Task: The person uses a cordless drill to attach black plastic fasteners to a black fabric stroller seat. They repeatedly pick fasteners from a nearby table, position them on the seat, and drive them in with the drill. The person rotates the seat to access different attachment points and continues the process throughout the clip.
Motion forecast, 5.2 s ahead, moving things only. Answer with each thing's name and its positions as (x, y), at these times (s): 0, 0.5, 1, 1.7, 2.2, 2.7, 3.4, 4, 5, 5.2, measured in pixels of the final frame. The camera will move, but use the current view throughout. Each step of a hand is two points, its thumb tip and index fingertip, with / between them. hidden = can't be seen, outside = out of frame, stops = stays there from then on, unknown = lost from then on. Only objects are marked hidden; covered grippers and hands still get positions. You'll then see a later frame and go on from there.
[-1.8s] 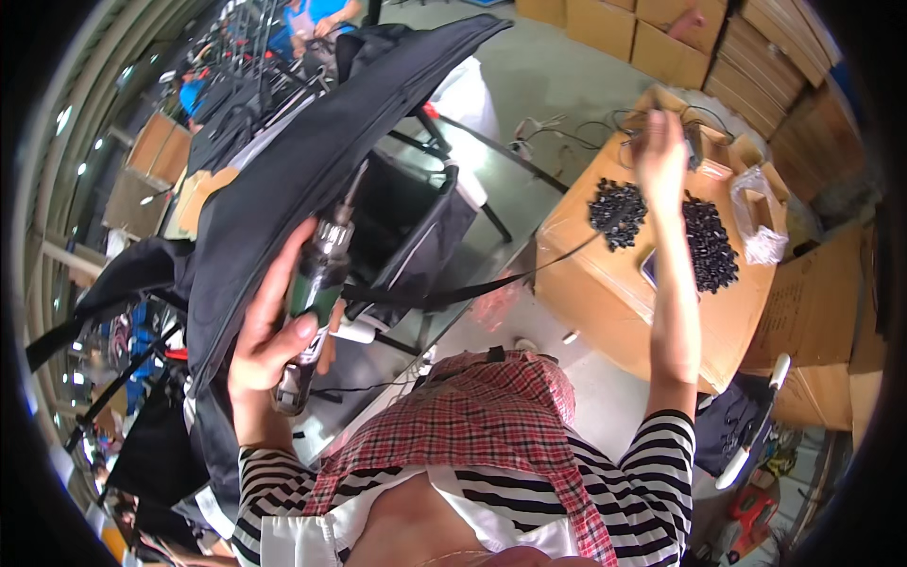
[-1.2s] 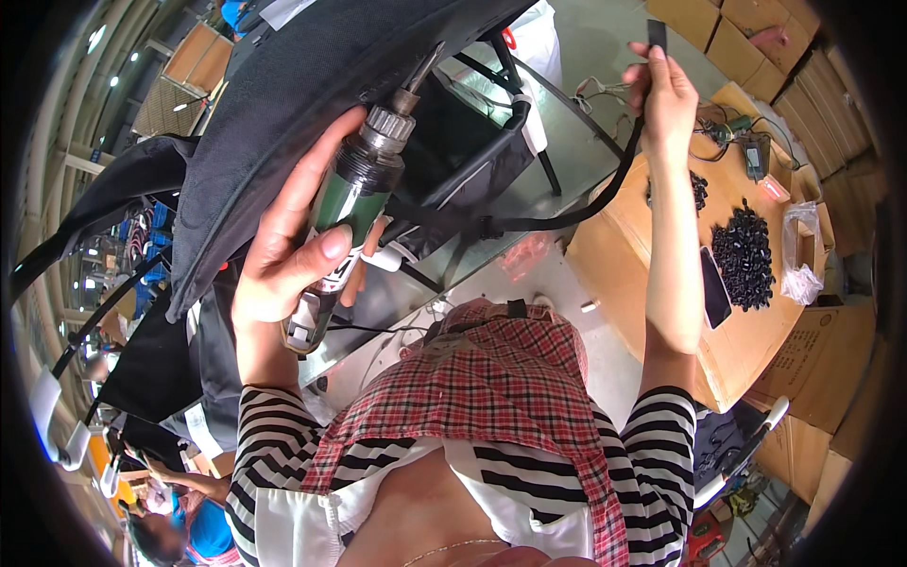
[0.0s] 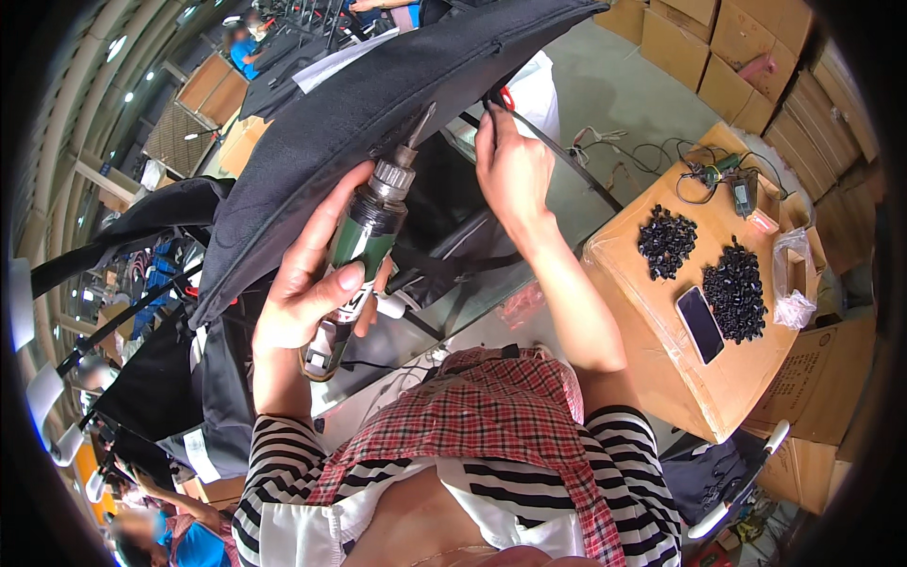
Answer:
green electric drill: (359, 258) (368, 261) (382, 269) (391, 422) (386, 407) (383, 397) (406, 318) (416, 313) (485, 329) (505, 333)
black fabric stroller seat with frame: (361, 163) (374, 162) (394, 164) (432, 208) (320, 274) (232, 351) (221, 354) stops
black fabric stroller seat with frame: hidden (286, 76) (286, 76) (286, 76) (286, 76) (286, 76) (286, 76) (314, 89) (392, 140) (392, 140)
left hand: (366, 275)/(360, 168) (371, 286)/(378, 182) (384, 296)/(383, 198) (441, 383)/(451, 358) (411, 422)/(407, 399) (390, 406)/(377, 384) (408, 315)/(403, 321) (419, 313)/(415, 314) (479, 354)/(488, 322) (503, 355)/(499, 323)
right hand: (484, 120)/(493, 113) (461, 120)/(477, 138) (496, 122)/(525, 100) (603, 132)/(611, 138) (393, 160)/(391, 194) (286, 261)/(292, 293) (393, 55)/(407, 51) (335, 109)/(358, 115) (505, 417)/(472, 350) (740, 406)/(680, 369)

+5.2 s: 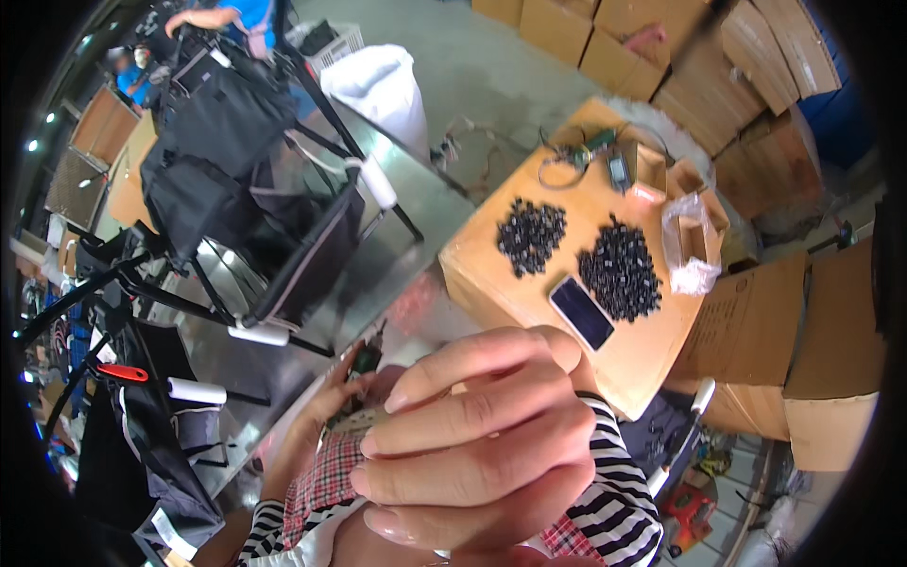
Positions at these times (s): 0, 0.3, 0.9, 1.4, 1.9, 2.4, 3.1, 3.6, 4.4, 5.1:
green electric drill: (366, 360) (368, 353) (347, 366) (291, 370) (219, 404) (200, 400) (165, 388) (155, 328) (148, 357) (160, 429)
black fabric stroller seat with frame: (234, 191) (234, 191) (234, 191) (234, 191) (234, 191) (234, 191) (233, 137) (209, 153) (205, 138) (296, 213)
small black plastic fastener: hidden hidden (536, 204) (325, 187) (186, 283) (173, 290) (140, 305) (123, 238) (103, 289) (72, 360)
left hand: (364, 384)/(361, 348) (376, 368)/(363, 336) (355, 385)/(343, 351) (314, 409)/(285, 316) (251, 452)/(201, 351) (197, 445)/(201, 340) (174, 441)/(161, 343) (152, 366)/(156, 277) (156, 390)/(139, 322) (169, 464)/(130, 385)
right hand: (463, 560)/(405, 496) (549, 427)/(479, 385) (536, 203)/(537, 201) (330, 180)/(328, 181) (176, 273)/(183, 274) (168, 286)/(174, 285) (154, 162)/(156, 154) (242, 384)/(209, 373) (140, 170)/(146, 156) (356, 381)/(292, 301)

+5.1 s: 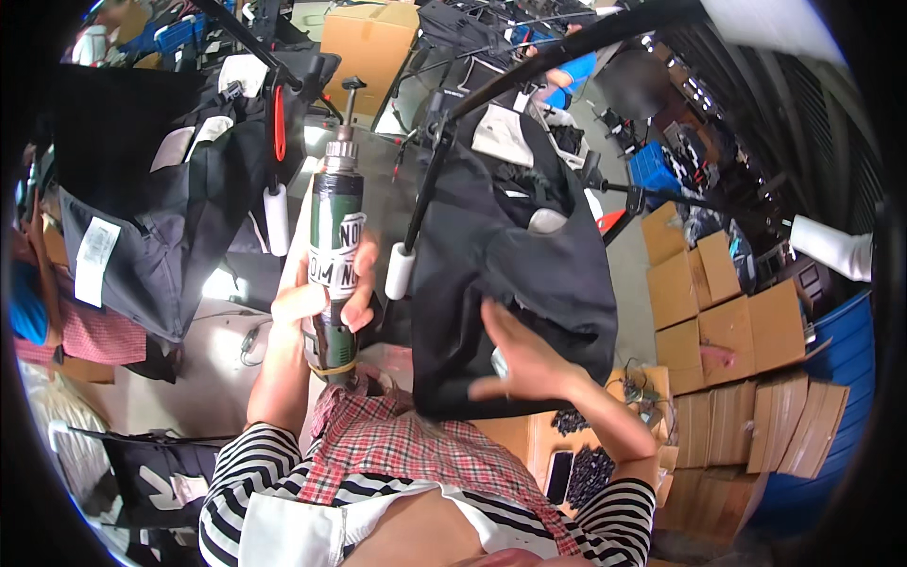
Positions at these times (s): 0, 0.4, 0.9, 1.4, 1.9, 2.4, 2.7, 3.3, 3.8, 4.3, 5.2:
green electric drill: (336, 255) (331, 265) (323, 244) (322, 234) (346, 245) (415, 260) (437, 261) (458, 282) (426, 362) (392, 346) (457, 341)
black fabric stroller seat with frame: (510, 255) (503, 256) (501, 243) (506, 215) (502, 209) (528, 229) (539, 230) (548, 239) (497, 216) (499, 234) (499, 234)
small black plastic fastener: (353, 84) (357, 94) (358, 92) (357, 84) (430, 93) (558, 100) (568, 92) (574, 85) hidden hidden hidden
left hand: (319, 294)/(336, 182) (315, 307)/(351, 212) (311, 280)/(326, 175) (309, 277)/(326, 165) (348, 328)/(364, 165) (405, 376)/(446, 168) (444, 377)/(462, 164) (465, 382)/(483, 170) (409, 440)/(483, 283) (393, 424)/(438, 263) (410, 411)/(490, 290)
right hand: (474, 394)/(488, 308) (517, 214)/(529, 196) (570, 145)/(568, 166) (592, 86)/(593, 54) (554, 73)/(563, 40) (581, 103)/(565, 44) (589, 98)/(568, 44) (589, 101)/(566, 45) (539, 111)/(526, 78) (457, 140)/(453, 126) (566, 415)/(568, 412)

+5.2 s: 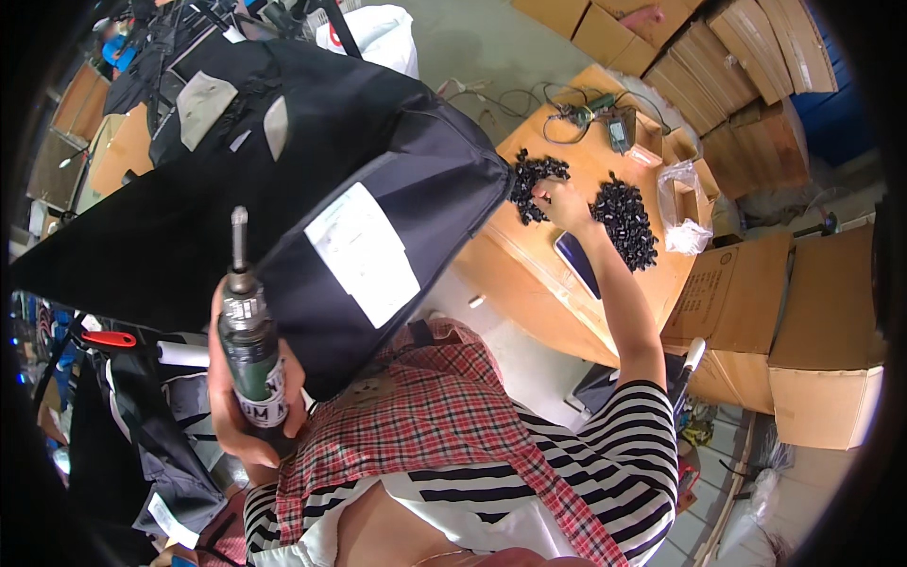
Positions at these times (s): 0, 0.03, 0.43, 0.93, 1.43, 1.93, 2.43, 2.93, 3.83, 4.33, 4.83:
green electric drill: (252, 361) (252, 360) (248, 371) (275, 361) (240, 419) (216, 432) (117, 430) (126, 408) (101, 395) (81, 389) (71, 346)
black fabric stroller seat with frame: (305, 191) (305, 191) (305, 191) (305, 191) (305, 191) (305, 191) (305, 191) (254, 199) (236, 202) (243, 207) (220, 220)
small black plastic fastener: hidden hidden (528, 221) (505, 108) (206, 229) (144, 294) hidden (39, 307) hidden hidden hidden
left hand: (281, 456)/(242, 273) (279, 458)/(248, 276) (282, 461)/(239, 300) (311, 461)/(245, 290) (302, 498)/(214, 322) (262, 508)/(190, 337) (139, 488)/(68, 343) (142, 457)/(89, 339) (110, 433)/(72, 347) (83, 419)/(48, 342) (70, 355)/(30, 318)
right hand: (537, 199)/(537, 194) (536, 204)/(536, 200) (532, 222)/(529, 220) (509, 113)/(497, 113) (193, 218)/(211, 212) (131, 287)/(140, 276) (175, 386)/(147, 368) (95, 217)/(93, 206) (70, 284)/(59, 254) (66, 255)/(64, 225) (48, 254)/(33, 217)

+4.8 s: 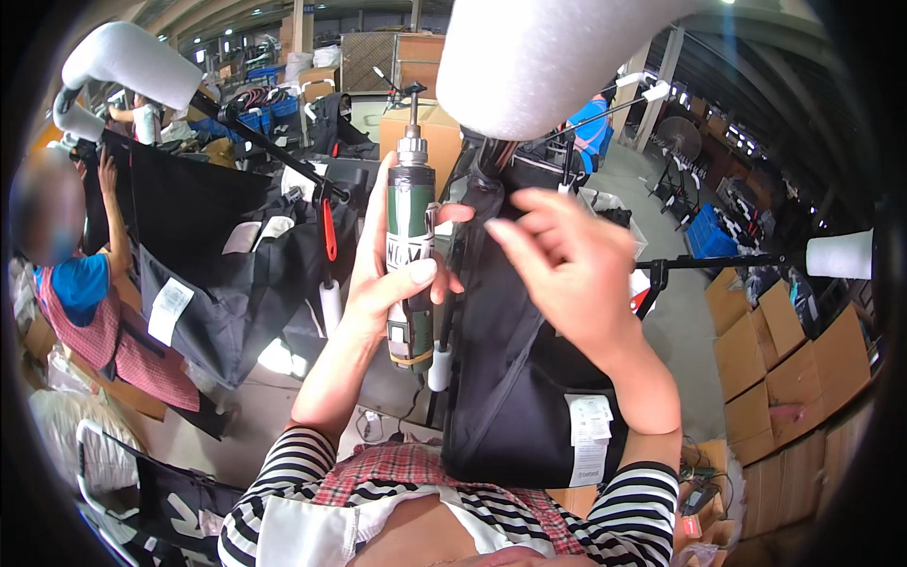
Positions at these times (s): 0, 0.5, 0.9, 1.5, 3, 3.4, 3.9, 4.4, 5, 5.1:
green electric drill: (410, 248) (394, 314) (420, 350) (432, 350) (406, 457) (478, 420) (490, 400) (539, 374) (523, 370) (523, 372)
black fabric stroller seat with frame: (524, 340) (517, 335) (518, 338) (516, 342) (520, 359) (523, 343) (518, 310) (601, 323) stops
small black plastic fastener: (414, 88) (420, 161) (473, 219) (480, 216) hidden hidden hidden hidden hidden hidden
left hand: (431, 268)/(388, 161) (414, 372)/(391, 238) (435, 407)/(438, 280) (460, 403)/(441, 272) (461, 436)/(484, 412) (513, 399)/(534, 372) (519, 390)/(530, 355) (544, 372)/(563, 334) (527, 370)/(553, 333) (527, 370)/(554, 334)
right hand: (503, 227)/(529, 202) (487, 214)/(490, 182) (501, 215)/(491, 180) (504, 218)/(492, 181) (693, 362)/(661, 371) (518, 419)/(522, 407) (510, 399)/(502, 392) (729, 502)/(729, 493) (757, 508)/(755, 505) (754, 505)/(754, 503)

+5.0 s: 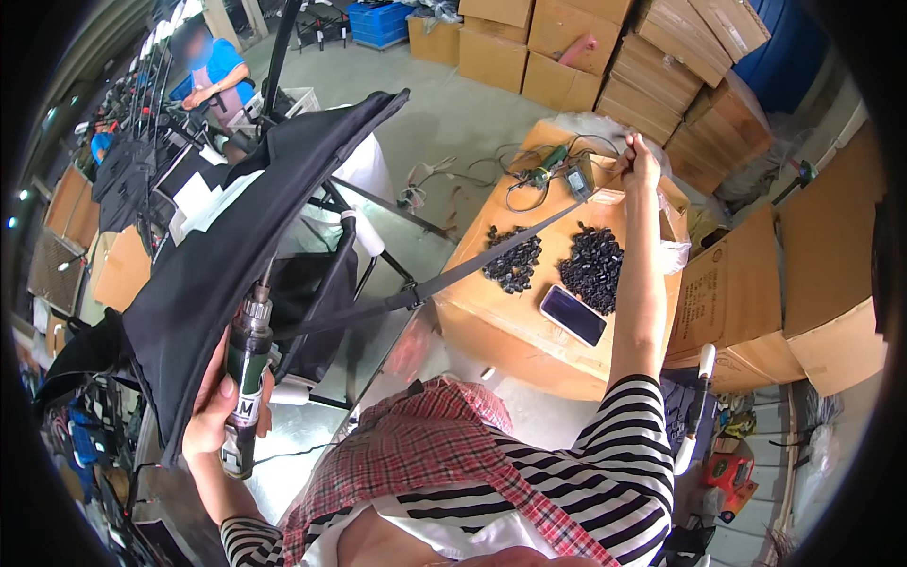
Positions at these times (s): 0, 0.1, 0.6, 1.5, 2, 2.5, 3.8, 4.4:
green electric drill: (245, 380) (247, 380) (248, 384) (241, 370) (259, 391) (341, 510) hidden (301, 414)
black fabric stroller seat with frame: (248, 248) (245, 254) (233, 261) (225, 249) (258, 266) (294, 302) (132, 487) (132, 487)
black fabric stroller seat with frame: (142, 177) (142, 177) (142, 177) (142, 177) (142, 177) (142, 177) (121, 185) (84, 207)
left hand: (233, 391)/(233, 314) (234, 389)/(234, 314) (233, 384)/(234, 302) (225, 373)/(229, 295) (244, 393)/(249, 330) (345, 463)/(340, 443) unknown
right hand: (641, 133)/(634, 133) (634, 134)/(631, 133) (575, 132)/(570, 137) (303, 182)/(316, 182) (345, 195)/(346, 188) (370, 155)/(367, 172) (207, 166)/(220, 154) (181, 183)/(186, 181)

